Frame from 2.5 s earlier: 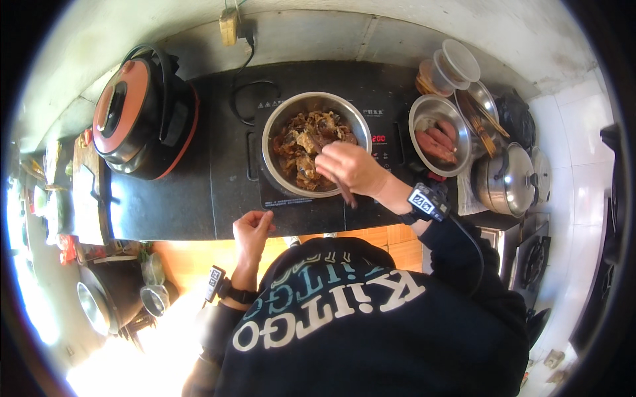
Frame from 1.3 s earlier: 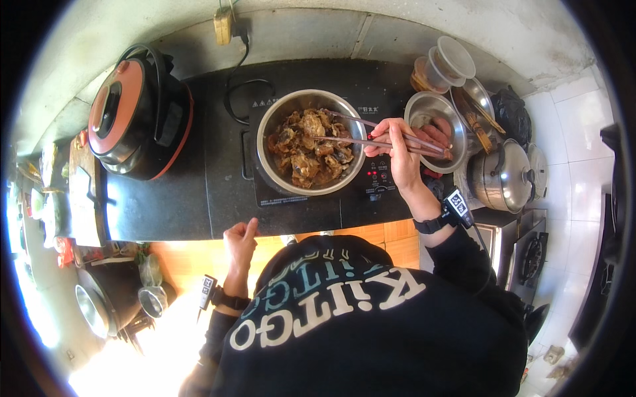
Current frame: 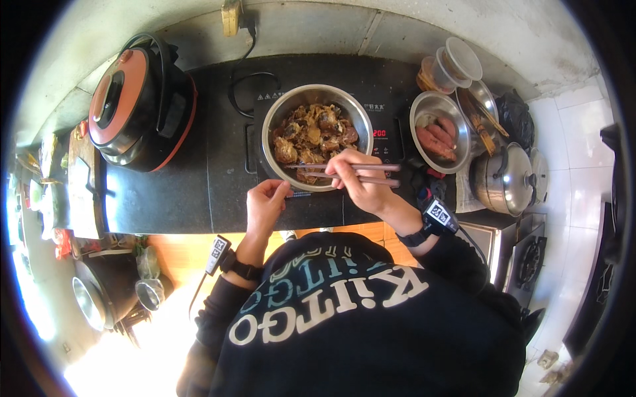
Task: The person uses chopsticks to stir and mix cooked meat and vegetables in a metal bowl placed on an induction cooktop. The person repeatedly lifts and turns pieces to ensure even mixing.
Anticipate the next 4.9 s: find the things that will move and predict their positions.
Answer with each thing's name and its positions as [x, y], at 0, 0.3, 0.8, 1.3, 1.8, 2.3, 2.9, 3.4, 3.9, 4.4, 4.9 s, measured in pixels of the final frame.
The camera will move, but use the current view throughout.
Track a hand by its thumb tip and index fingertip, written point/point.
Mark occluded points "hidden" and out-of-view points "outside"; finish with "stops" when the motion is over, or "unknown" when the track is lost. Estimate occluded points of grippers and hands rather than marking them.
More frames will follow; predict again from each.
pair of brown chopsticks: [346, 172] [340, 185] [335, 184] [357, 153] [367, 152] [371, 182] [388, 154] [382, 150] [375, 153] [378, 141] [389, 143]
left hand: [287, 182]/[287, 187] [287, 177]/[285, 182] [288, 177]/[285, 181] [282, 178]/[282, 179] [275, 188]/[274, 188] [290, 182]/[291, 184] [295, 180]/[279, 171] [293, 182]/[270, 165] [293, 182]/[269, 162] [290, 185]/[266, 165] [287, 185]/[273, 179]
right hand: [337, 163]/[331, 171] [317, 179]/[315, 175] [322, 175]/[321, 170] [345, 142]/[339, 151] [365, 138]/[354, 148] [358, 174]/[355, 177] [382, 139]/[376, 153] [373, 135]/[368, 151] [368, 136]/[362, 149] [373, 122]/[369, 143] [385, 124]/[374, 142]

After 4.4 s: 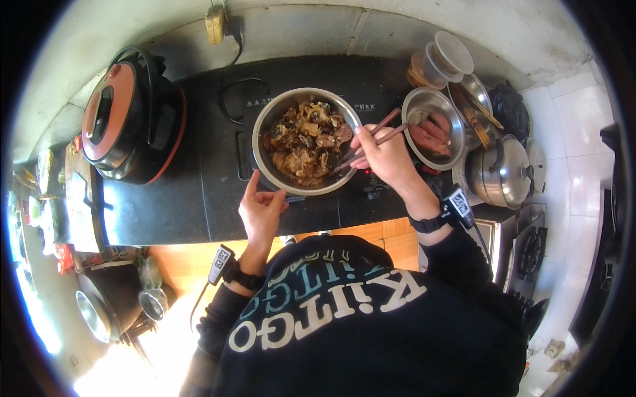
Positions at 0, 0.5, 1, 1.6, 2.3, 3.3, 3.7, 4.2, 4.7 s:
pair of brown chopsticks: [369, 142] [380, 144] [371, 163] [361, 146] [370, 147] [353, 170] [347, 161] [358, 129] [359, 184]
left hand: [283, 191]/[259, 172] [280, 191]/[266, 185] [251, 215]/[240, 212] [251, 227]/[243, 224] [253, 226]/[247, 224] [257, 227]/[252, 226] stops
right hand: [363, 123]/[360, 145] [374, 125]/[364, 143] [372, 151]/[359, 160] [371, 127]/[355, 140] [382, 127]/[367, 142] [339, 169]/[341, 167] [331, 160]/[333, 160] [356, 115]/[352, 129] [352, 168]/[346, 175]

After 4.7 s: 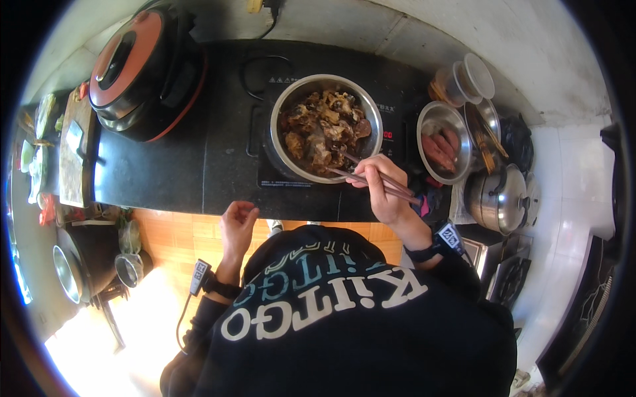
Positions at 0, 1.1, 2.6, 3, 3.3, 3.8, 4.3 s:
pair of brown chopsticks: [374, 180] [385, 162] [414, 155] [378, 157] [414, 149] [399, 148] [389, 154]
left hand: [256, 210]/[251, 208] [254, 209]/[251, 207] [283, 168]/[281, 169] [293, 168]/[283, 164] [287, 163]/[277, 160] stops
right hand: [370, 163]/[362, 169] [399, 147]/[380, 154] [421, 136]/[407, 151] [370, 139]/[361, 152] [418, 131]/[403, 143] [395, 133]/[386, 142] [377, 141]/[375, 149]

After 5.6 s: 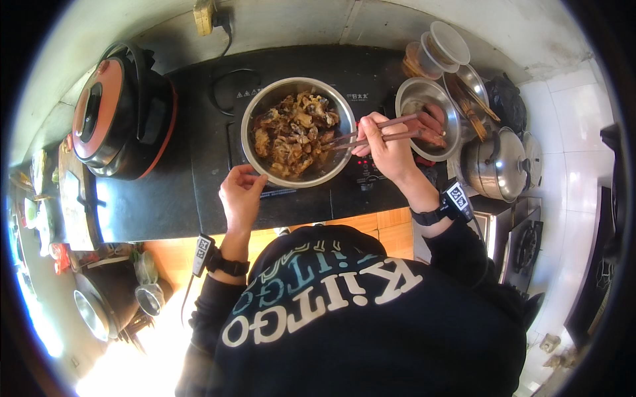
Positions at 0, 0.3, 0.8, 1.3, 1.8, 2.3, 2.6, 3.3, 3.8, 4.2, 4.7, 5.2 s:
pair of brown chopsticks: [372, 134] [365, 145] [370, 132] [359, 109] [372, 98] [379, 113] [382, 116] [365, 119] [372, 121] [362, 126] [364, 107] [374, 102]
left hand: [264, 176]/[255, 171] [264, 175]/[256, 171] [263, 175]/[254, 169] [264, 174]/[255, 169] [264, 175]/[248, 166] [264, 176]/[248, 165] [264, 176]/[248, 164] [265, 174]/[261, 177] [264, 174]/[261, 178] [252, 195]/[244, 214] [240, 223]/[235, 239] [243, 226]/[239, 242]
right hand: [363, 119]/[361, 137] [348, 133]/[348, 146] [360, 118]/[360, 134] [361, 79]/[362, 98] [362, 78]/[363, 101] [376, 93]/[370, 112] [382, 96]/[374, 112] [356, 106]/[351, 115] [367, 106]/[358, 121] [348, 117]/[344, 123] [376, 85]/[363, 100] [377, 82]/[366, 98]

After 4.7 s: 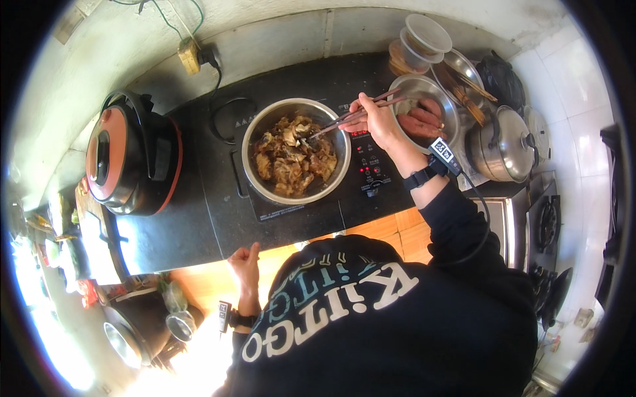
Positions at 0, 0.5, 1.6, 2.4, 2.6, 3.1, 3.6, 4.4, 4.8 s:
pair of brown chopsticks: [355, 116] [360, 109] [307, 121] [308, 134] [304, 134] [310, 154] [324, 137] [332, 109] [330, 121]
left hand: [256, 244]/[254, 259] [260, 246]/[258, 261] [262, 206]/[262, 210] [273, 194]/[272, 198] [273, 194]/[272, 198] [273, 193]/[272, 197] [262, 222]/[263, 224] [256, 255]/[260, 258] [258, 248]/[262, 252]
right hand: [362, 92]/[352, 109] [358, 90]/[352, 108] [304, 102]/[297, 119] [298, 122]/[295, 135] [297, 123]/[293, 137] [294, 145]/[292, 156] [317, 124]/[311, 136] [345, 86]/[333, 104] [334, 102]/[326, 116]

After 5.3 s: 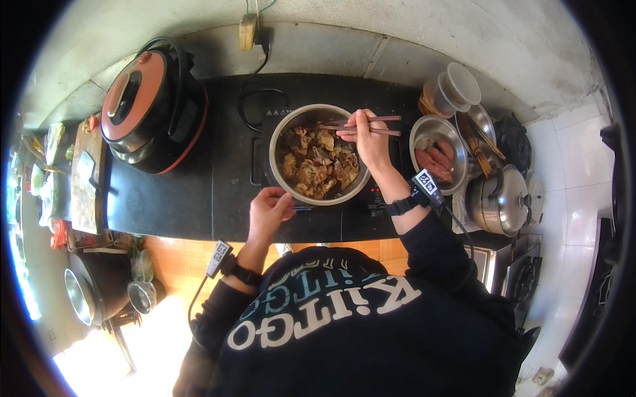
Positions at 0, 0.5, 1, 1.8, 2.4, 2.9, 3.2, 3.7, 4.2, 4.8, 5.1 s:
pair of brown chopsticks: [360, 126] [361, 124] [370, 127] [339, 132] [361, 133] [362, 132] [344, 140] [354, 138] [370, 133] [368, 147] [386, 144]
left hand: [287, 194]/[284, 194] [293, 188]/[286, 186] [294, 189]/[285, 187] [292, 188]/[285, 187] [293, 188]/[286, 186] [293, 188]/[286, 186] [294, 188]/[286, 185] [293, 188]/[285, 186] [283, 190]/[281, 192] [289, 193]/[276, 178] [285, 193]/[274, 179]
right hand: [361, 109]/[351, 122] [354, 112]/[348, 124] [366, 109]/[358, 125] [327, 124]/[326, 130] [352, 121]/[346, 130] [355, 117]/[347, 127] [336, 129]/[329, 138] [350, 123]/[343, 133] [371, 116]/[360, 128] [365, 135]/[359, 142] [381, 131]/[375, 143]

